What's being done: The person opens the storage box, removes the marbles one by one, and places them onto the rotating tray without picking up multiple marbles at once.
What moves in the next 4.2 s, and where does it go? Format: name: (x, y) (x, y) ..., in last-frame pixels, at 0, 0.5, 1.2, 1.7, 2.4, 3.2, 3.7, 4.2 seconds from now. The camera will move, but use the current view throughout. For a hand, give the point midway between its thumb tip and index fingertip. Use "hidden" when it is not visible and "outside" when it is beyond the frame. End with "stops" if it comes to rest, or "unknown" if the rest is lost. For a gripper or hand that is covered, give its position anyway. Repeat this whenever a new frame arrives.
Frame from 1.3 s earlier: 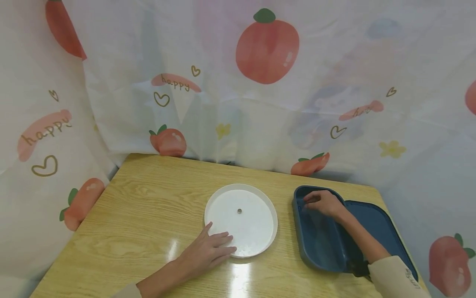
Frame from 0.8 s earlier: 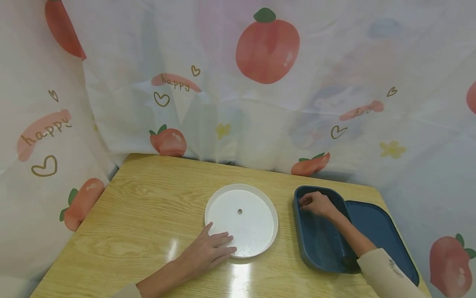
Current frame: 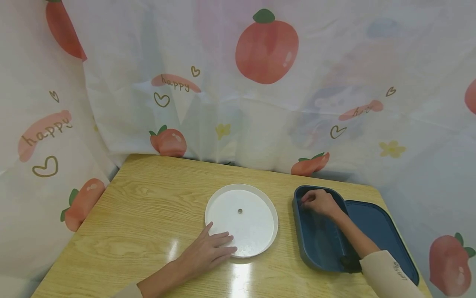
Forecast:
blue glass marble: (303, 204) (304, 188) (271, 191) (257, 198) (245, 205) stops
right hand: (310, 203) (311, 187) (279, 191) (265, 199) (254, 205) (253, 206) (253, 205) (254, 199)

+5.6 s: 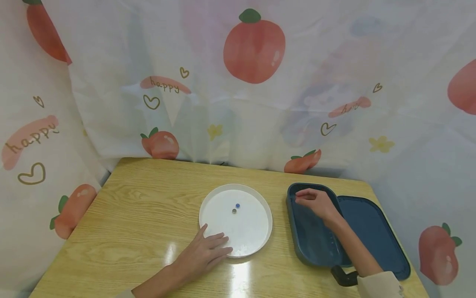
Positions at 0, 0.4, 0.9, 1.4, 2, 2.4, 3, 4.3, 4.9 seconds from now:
yellow-green glass marble: hidden hidden hidden hidden hidden (297, 205) (295, 191) (238, 199) (234, 202)
right hand: (303, 198) (305, 209) (303, 215) (302, 216) (303, 213) (305, 207) (302, 189) (246, 198) (243, 201)

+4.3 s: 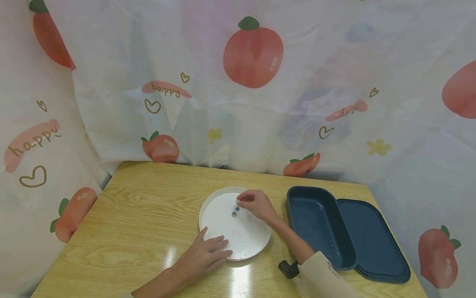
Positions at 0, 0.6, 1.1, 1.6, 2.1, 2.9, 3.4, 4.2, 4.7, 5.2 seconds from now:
right hand: (246, 201) (242, 204) (241, 205) (241, 206) (240, 206) (241, 202) (249, 192) (288, 186) (304, 191) (301, 205)

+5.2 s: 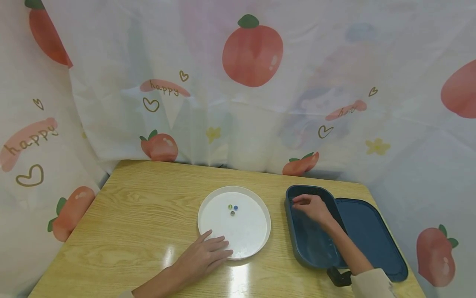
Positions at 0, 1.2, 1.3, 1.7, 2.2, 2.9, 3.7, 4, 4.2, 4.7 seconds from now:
green glass marble: hidden hidden hidden (293, 206) (297, 195) (269, 194) (241, 201) (237, 201) stops
right hand: (300, 204) (299, 211) (299, 211) (300, 208) (305, 195) (277, 194) (250, 201) (245, 201) stops

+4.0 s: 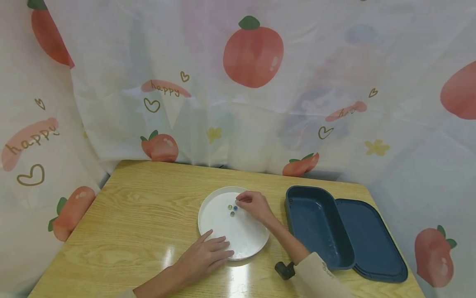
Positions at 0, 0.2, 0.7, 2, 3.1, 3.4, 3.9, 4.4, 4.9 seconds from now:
right hand: (245, 201) (244, 201) (242, 202) (241, 203) (241, 202) (243, 199) (250, 192) (276, 189) (302, 189)

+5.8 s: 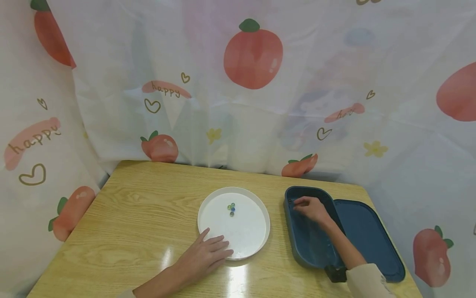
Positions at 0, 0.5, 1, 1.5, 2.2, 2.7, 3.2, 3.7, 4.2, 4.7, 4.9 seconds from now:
clear glass marble: hidden hidden hidden (290, 206) (277, 192) (258, 198) (248, 204) (241, 207) (238, 207) stops
right hand: (302, 206) (297, 208) (297, 209) (298, 205) (285, 192) (266, 198) (256, 203) (250, 207) (247, 207) stops

